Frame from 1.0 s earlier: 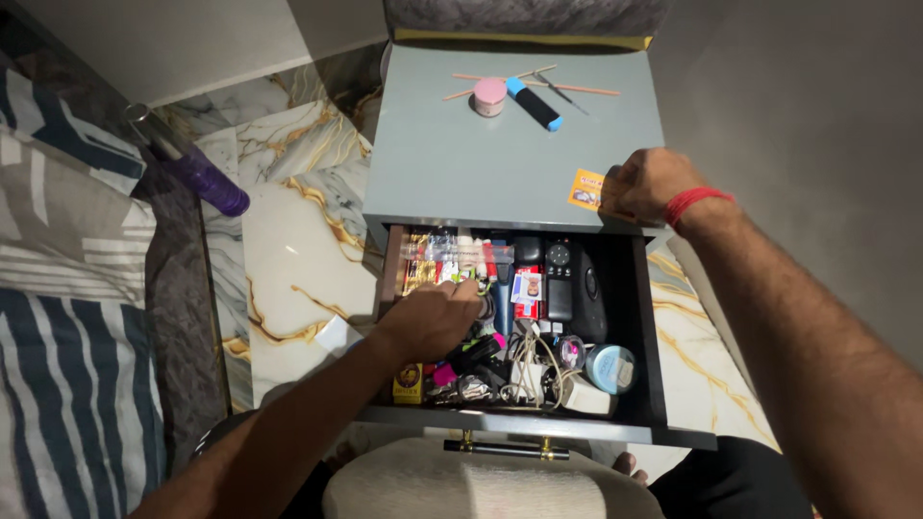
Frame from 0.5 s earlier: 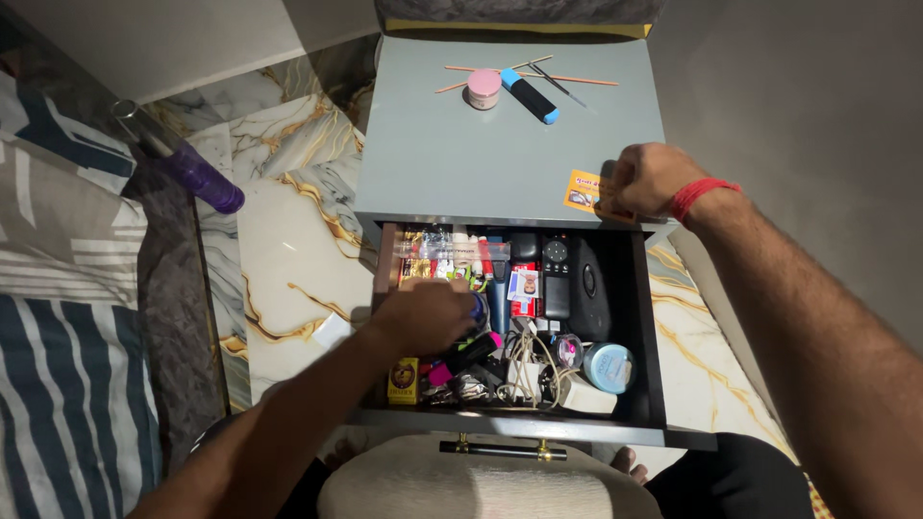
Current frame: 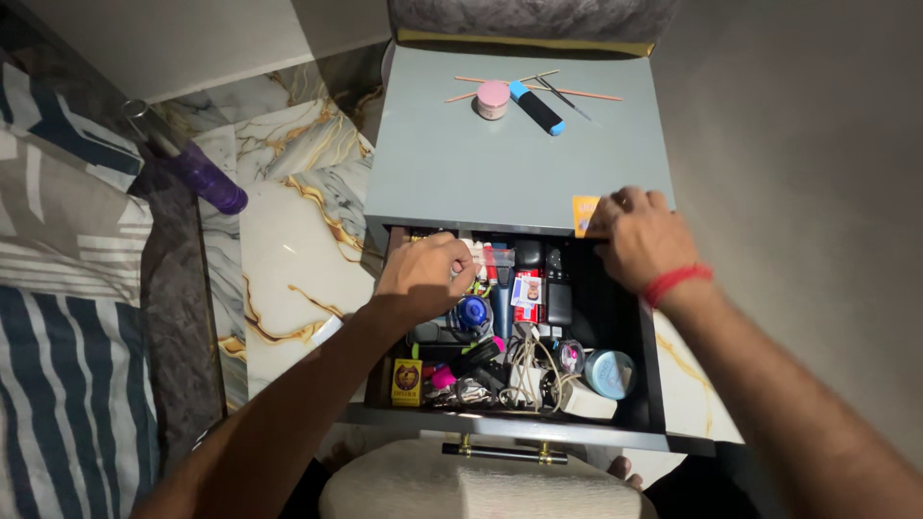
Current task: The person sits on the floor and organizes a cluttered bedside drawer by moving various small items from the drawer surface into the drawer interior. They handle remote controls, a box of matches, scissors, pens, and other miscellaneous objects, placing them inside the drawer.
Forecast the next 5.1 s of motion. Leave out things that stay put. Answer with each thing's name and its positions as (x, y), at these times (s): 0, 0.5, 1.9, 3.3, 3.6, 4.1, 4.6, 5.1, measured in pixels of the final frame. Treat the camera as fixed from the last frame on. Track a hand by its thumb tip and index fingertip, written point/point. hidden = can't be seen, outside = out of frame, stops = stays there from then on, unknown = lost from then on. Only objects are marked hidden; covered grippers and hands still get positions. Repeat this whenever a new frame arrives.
flat orange box: (591, 216) (473, 269) (444, 245) stops
small pink-lidded jar: (492, 99) (492, 99) (492, 99) (429, 310) (424, 313) (427, 312) (432, 317) (446, 310)
black and blue highlighter: (537, 107) (537, 107) (537, 107) (466, 337) (453, 347) stops
black and pink highlighter: (467, 362) (467, 362) (467, 362) (467, 362) (460, 363) (455, 362) (465, 335) hidden
left hand: (472, 265)/(462, 264) (454, 277)/(463, 280) (453, 178)/(451, 180) (417, 325)/(425, 298) (410, 328)/(416, 308) (420, 336)/(422, 302) (421, 338)/(426, 307) (434, 327)/(433, 311)
right hand: (604, 238)/(601, 209) (487, 293)/(488, 258) (531, 213)/(521, 214) (493, 351)/(491, 319) (487, 359)/(483, 328) (474, 366)/(483, 344) (471, 361)/(475, 328) (476, 369)/(483, 334)

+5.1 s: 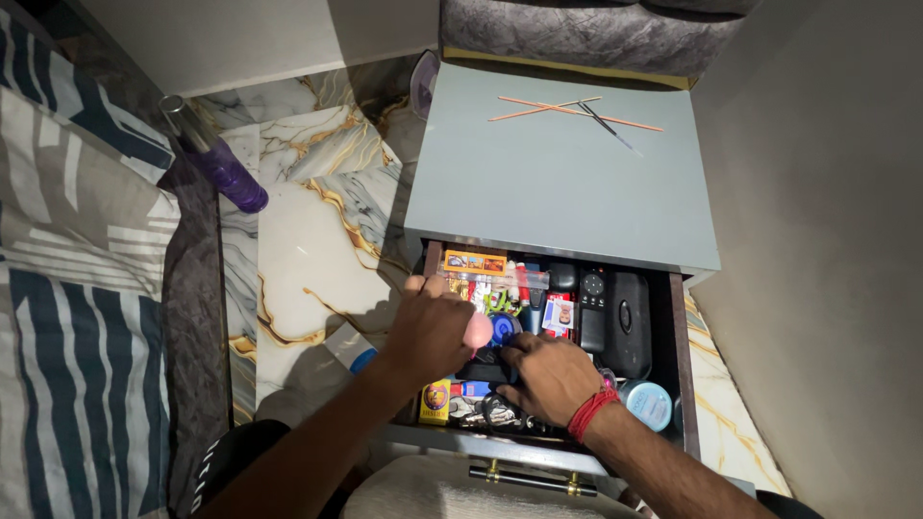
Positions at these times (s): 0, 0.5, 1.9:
left hand: (463, 347)/(464, 331) (464, 348)/(470, 341) (526, 115)/(532, 113)
right hand: (504, 393)/(511, 356) (511, 388)/(505, 354) (603, 131)/(596, 125)

